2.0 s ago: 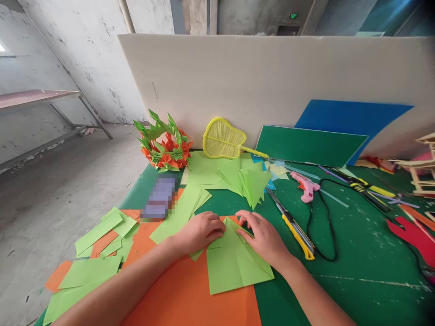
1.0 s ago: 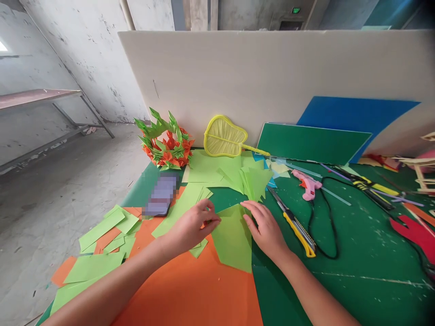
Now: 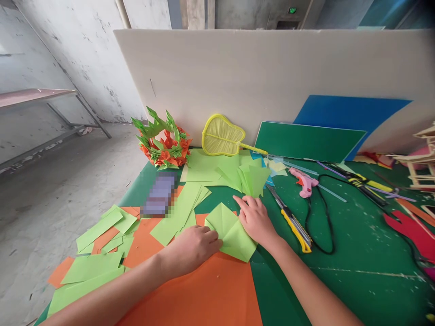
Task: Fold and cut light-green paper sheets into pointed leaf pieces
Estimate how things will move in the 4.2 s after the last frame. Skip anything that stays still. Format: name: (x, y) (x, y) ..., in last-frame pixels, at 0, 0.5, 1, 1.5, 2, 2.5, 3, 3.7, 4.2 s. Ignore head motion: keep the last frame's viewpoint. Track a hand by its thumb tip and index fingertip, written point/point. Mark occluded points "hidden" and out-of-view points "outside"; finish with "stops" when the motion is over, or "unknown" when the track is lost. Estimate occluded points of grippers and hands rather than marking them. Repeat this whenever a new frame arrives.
light-green paper sheet with creases: (230, 232) (224, 224) (226, 221) (227, 224) (228, 227) (230, 229) (230, 229) (227, 235) (227, 235)
left hand: (212, 246)/(217, 248) (213, 243)/(221, 242) (218, 255)/(230, 242) (230, 254)/(231, 247) (234, 252)/(234, 245) (235, 248)/(235, 245) (237, 248)/(235, 244) (236, 247)/(232, 214) (236, 249)/(230, 218)
right hand: (243, 210)/(234, 197) (245, 207)/(236, 202) (242, 218)/(243, 201) (240, 228)/(241, 200) (246, 217)/(243, 205) (243, 215)/(240, 204) (245, 214)/(245, 197) (237, 226)/(231, 228) (236, 231)/(228, 229)

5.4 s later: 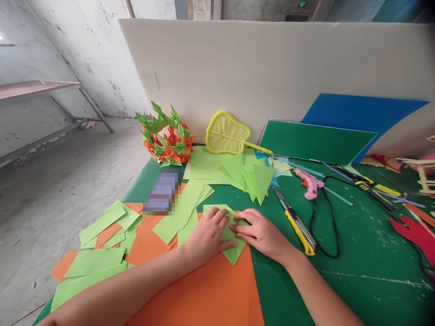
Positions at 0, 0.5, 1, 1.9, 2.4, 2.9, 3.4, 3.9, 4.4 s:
left hand: (239, 244)/(231, 226) (227, 228)/(229, 227) (227, 230)/(226, 226) (228, 228)/(229, 220) (227, 227)/(231, 219) (228, 228)/(234, 221) (227, 230)/(234, 223) (228, 228)/(234, 223) (226, 225)/(218, 199)
right hand: (238, 233)/(227, 228) (239, 233)/(227, 229) (242, 228)/(229, 225) (258, 220)/(253, 231) (262, 216)/(249, 221) (245, 219)/(234, 221) (237, 223)/(230, 214) (247, 223)/(240, 227) (241, 234)/(232, 231)

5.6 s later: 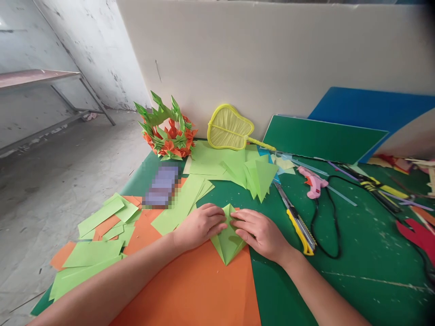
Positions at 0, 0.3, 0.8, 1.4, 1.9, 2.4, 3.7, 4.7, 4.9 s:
left hand: (227, 225)/(228, 223) (227, 230)/(228, 225) (227, 236)/(230, 229) (229, 237)/(233, 230) (230, 239)/(230, 232) (231, 240)/(231, 232) (232, 250)/(225, 228) (229, 259)/(219, 223) (228, 259)/(216, 227)
right hand: (237, 231)/(229, 224) (238, 230)/(229, 225) (238, 230)/(229, 225) (238, 229)/(228, 224) (237, 216)/(230, 207) (236, 217)/(229, 203) stops

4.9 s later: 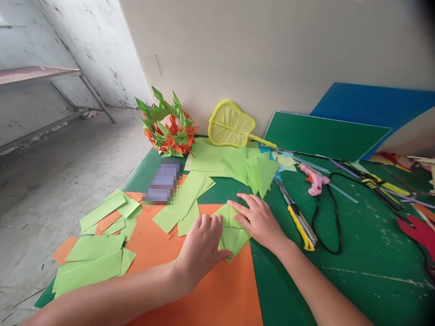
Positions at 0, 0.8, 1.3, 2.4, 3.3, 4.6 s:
left hand: (229, 254)/(217, 223) (237, 257)/(230, 218) (227, 233)/(228, 221) (224, 225)/(231, 218) (225, 226)/(232, 217) (221, 226)/(235, 212)
right hand: (235, 215)/(229, 201) (237, 220)/(229, 215) (232, 233)/(228, 209) (249, 211)/(238, 211) (249, 214)/(238, 214) (252, 210)/(235, 210)

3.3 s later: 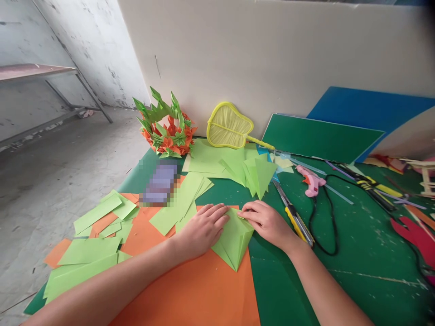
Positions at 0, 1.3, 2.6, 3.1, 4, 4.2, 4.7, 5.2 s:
light-green paper sheet with creases: (232, 238) (232, 238) (231, 238) (232, 239) (232, 240) (226, 242) (221, 239) (221, 239)
left hand: (223, 228)/(230, 219) (219, 228)/(233, 213) (219, 228)/(229, 212) (219, 227)/(230, 216) (228, 241)/(227, 211) (217, 218)/(224, 207) (209, 208)/(208, 198) (211, 211)/(211, 205)
right hand: (247, 215)/(236, 216) (250, 212)/(233, 212) (239, 219)/(237, 215) (239, 220)/(232, 223) (239, 221)/(234, 225) (239, 223)/(235, 229) (236, 224)/(227, 222) (236, 224)/(221, 217)

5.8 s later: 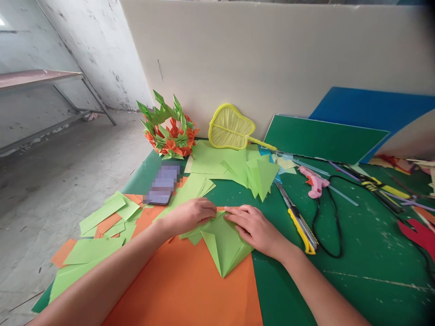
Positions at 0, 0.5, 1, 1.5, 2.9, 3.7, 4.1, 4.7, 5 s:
left hand: (212, 216)/(219, 221) (211, 217)/(214, 227) (210, 217)/(218, 224) (212, 217)/(217, 224) (212, 223)/(217, 226) (216, 222)/(209, 216) (211, 219)/(210, 220) (221, 230)/(220, 230) (214, 233)/(215, 235)
right hand: (238, 225)/(223, 218) (238, 225)/(222, 216) (238, 224)/(222, 217) (238, 224)/(222, 217) (237, 224)/(221, 217) (238, 224)/(221, 212) (239, 224)/(226, 208) (238, 225)/(226, 210) (239, 224)/(225, 214)

